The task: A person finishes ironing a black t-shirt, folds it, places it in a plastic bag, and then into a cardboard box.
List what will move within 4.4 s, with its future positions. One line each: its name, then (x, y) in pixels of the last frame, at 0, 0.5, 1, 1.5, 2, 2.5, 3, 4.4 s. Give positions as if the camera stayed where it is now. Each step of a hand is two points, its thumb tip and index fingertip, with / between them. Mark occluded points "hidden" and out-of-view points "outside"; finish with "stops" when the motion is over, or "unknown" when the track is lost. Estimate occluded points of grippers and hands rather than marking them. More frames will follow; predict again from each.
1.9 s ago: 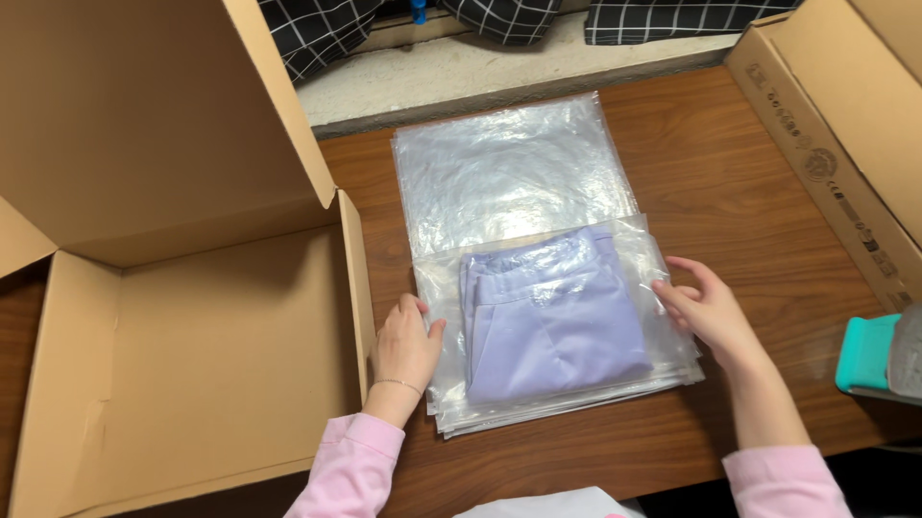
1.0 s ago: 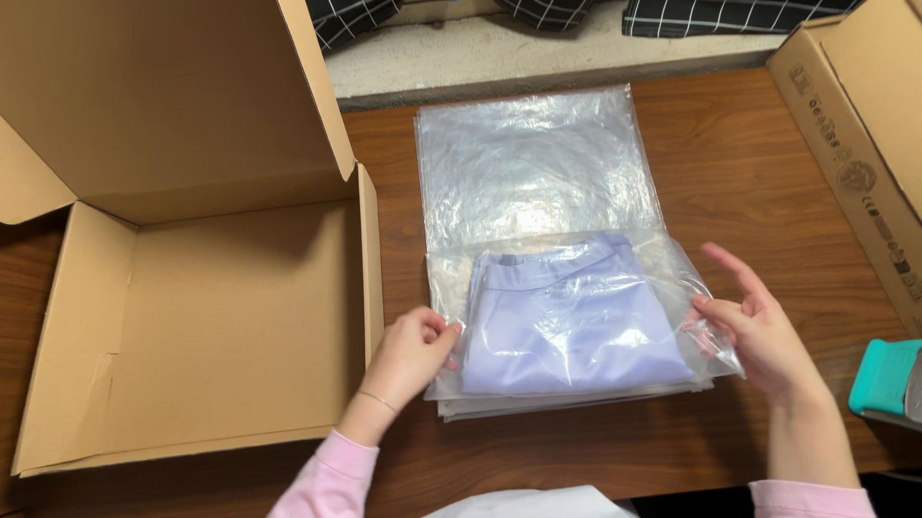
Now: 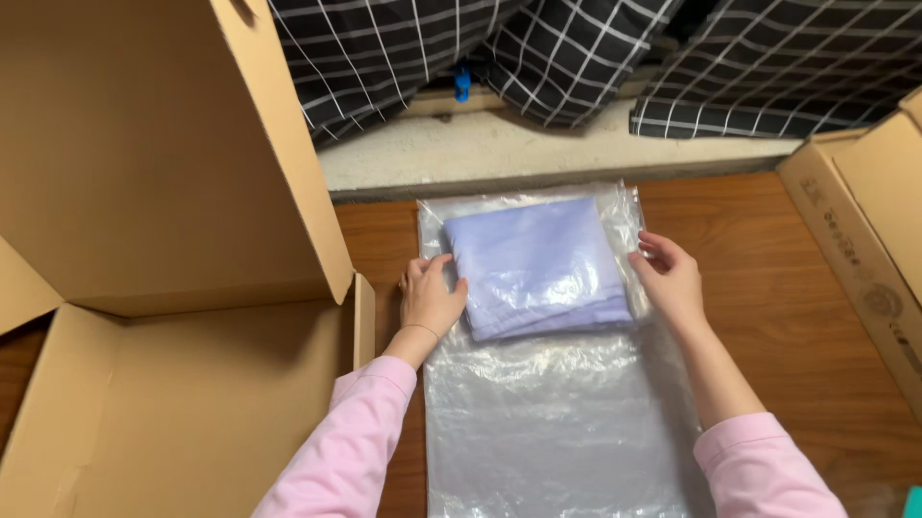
clear plastic bag: (547, 360) (554, 359) (562, 374) (542, 367) (532, 369) (547, 376) (551, 391) (562, 383)
left hand: (464, 281)/(449, 261) (433, 295)/(428, 290) (523, 356)/(528, 332) outside/(721, 508) (697, 507)/(694, 505) outside outside (541, 436)/(532, 393)
right hand: (629, 258)/(642, 233) (652, 285)/(655, 293) (710, 359)/(712, 352) outside/(742, 506) (722, 514)/(723, 507) (734, 506)/(731, 500) (738, 506)/(738, 506) (556, 353)/(572, 350)

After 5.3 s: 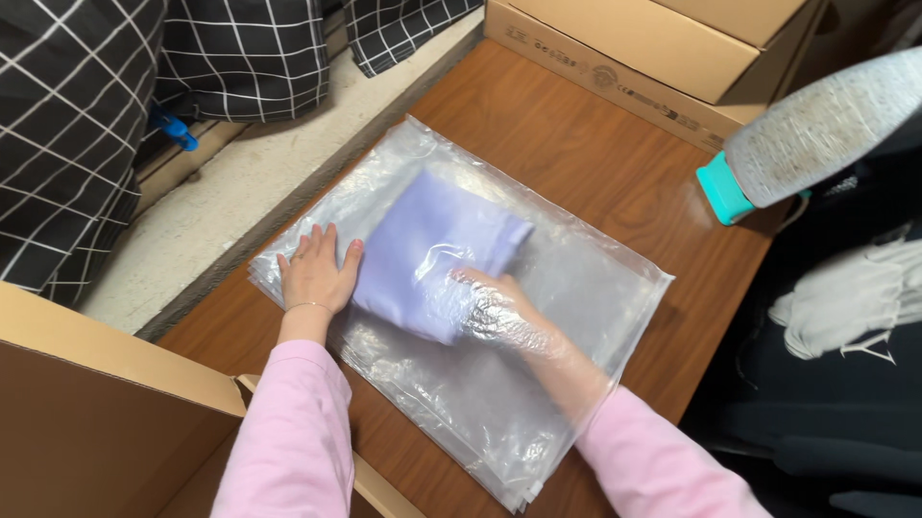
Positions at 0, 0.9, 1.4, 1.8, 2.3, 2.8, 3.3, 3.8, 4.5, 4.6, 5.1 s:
lavender shorts: (436, 256) (792, 379) (586, 275) (500, 295) stops
left hand: (358, 241)/(333, 227) (426, 287)/(406, 254) (537, 300)/(519, 291) (434, 327)/(421, 350) (348, 256)/(315, 243) (353, 290)/(306, 281) (475, 453)/(428, 416) outside/(499, 464) (523, 507)/(526, 516) (521, 508)/outside outside
right hand: (487, 265)/(466, 275) (850, 379)/(822, 366) (625, 258)/(592, 249) (524, 248)/(528, 233) (406, 192)/(384, 179) (456, 172)/(435, 146) (631, 274)/(612, 250) (615, 396)/(604, 392) (540, 489)/(542, 490) (552, 471)/(551, 466) (633, 329)/(636, 322)

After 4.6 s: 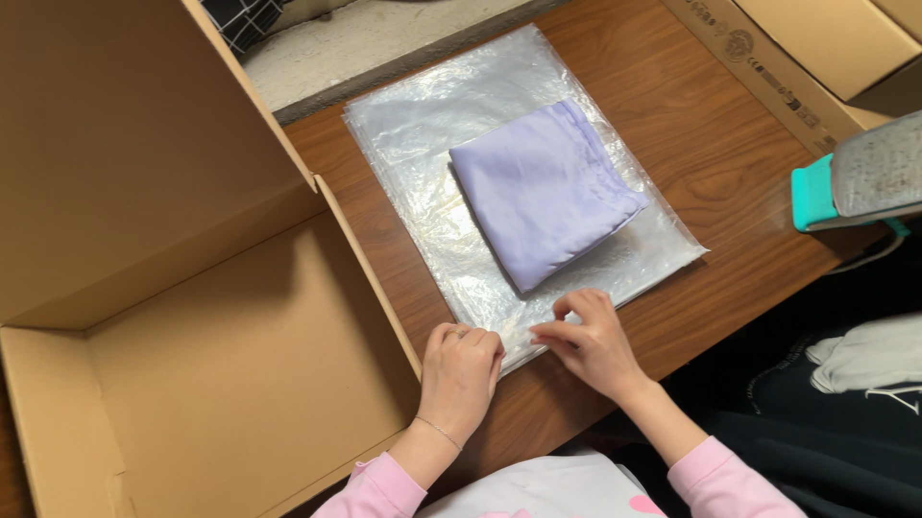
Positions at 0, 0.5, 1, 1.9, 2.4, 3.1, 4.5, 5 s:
lavender shorts: (543, 191) (543, 191) (543, 191) (641, 254) outside outside outside outside
left hand: (495, 355)/(496, 360) (481, 348)/(480, 354) (496, 368)/(482, 361) (636, 236)/(615, 226) outside/(775, 504) outside outside outside
right hand: (534, 335)/(534, 328) (657, 271)/(662, 264) (689, 247)/(682, 228) (681, 271)/(671, 255) outside outside outside outside

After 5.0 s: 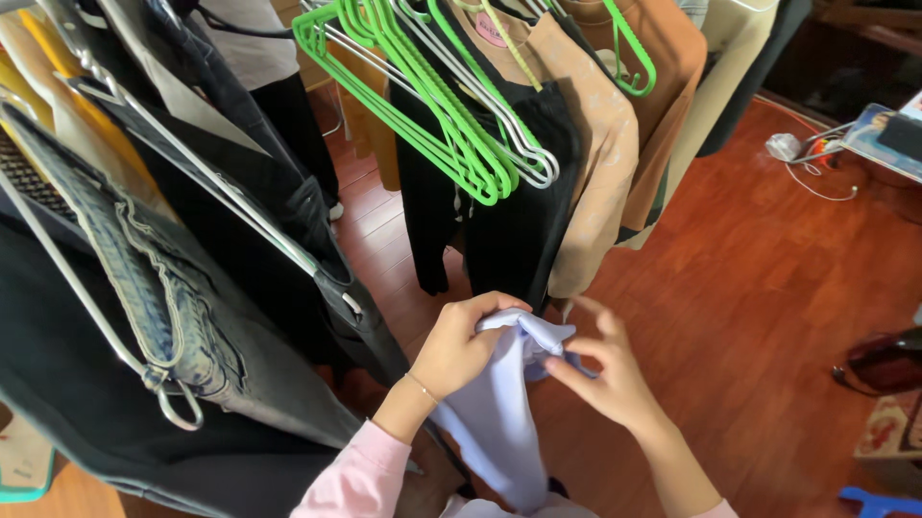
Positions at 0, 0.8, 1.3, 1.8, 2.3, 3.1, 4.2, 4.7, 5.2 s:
lavender shorts: (504, 396) (524, 372) (429, 348) (406, 355) (435, 337) (458, 287) (510, 376) stops
green plastic hanger: hidden hidden hidden (413, 66) (568, 274) (567, 299) (508, 294) (567, 321) (569, 320)
left hand: (490, 334)/(527, 314) (479, 303)/(472, 312) (414, 265)/(393, 263) (362, 286)/(345, 289) (397, 250)/(380, 268) (536, 280)/(486, 248) (417, 314)/(406, 300) (481, 328)/(468, 321) (404, 304)/(406, 278)
right hand: (549, 366)/(548, 359) (513, 354)/(505, 331) (432, 127)/(452, 103) (461, 87)/(466, 85) (654, 335)/(657, 330) (633, 359)/(628, 354) (645, 376)/(654, 364) (604, 379)/(613, 340) (621, 376)/(627, 386)

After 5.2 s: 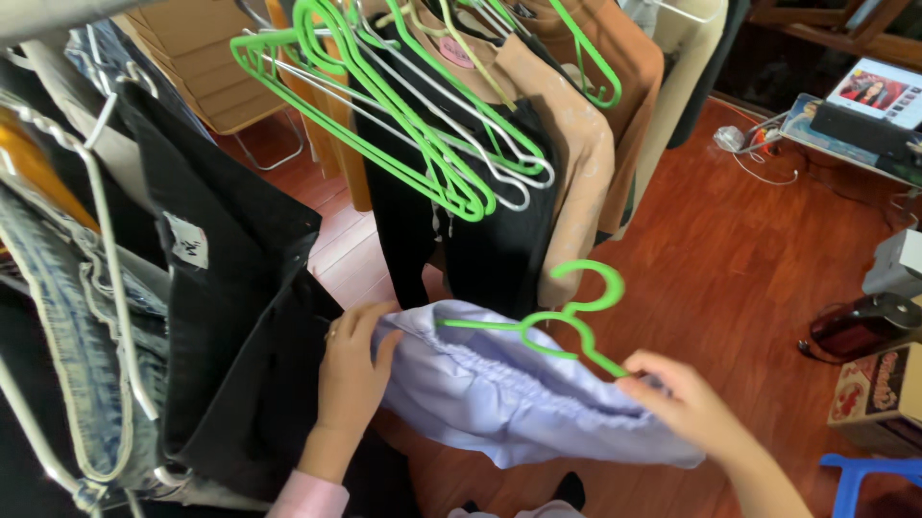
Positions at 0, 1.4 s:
lavender shorts: (511, 396) (340, 262)
green plastic hanger: (562, 331) (225, 86)
left hand: (395, 334)/(395, 306) (296, 435)/(253, 397)
right hand: (620, 382)/(627, 391) (327, 246)/(299, 206)

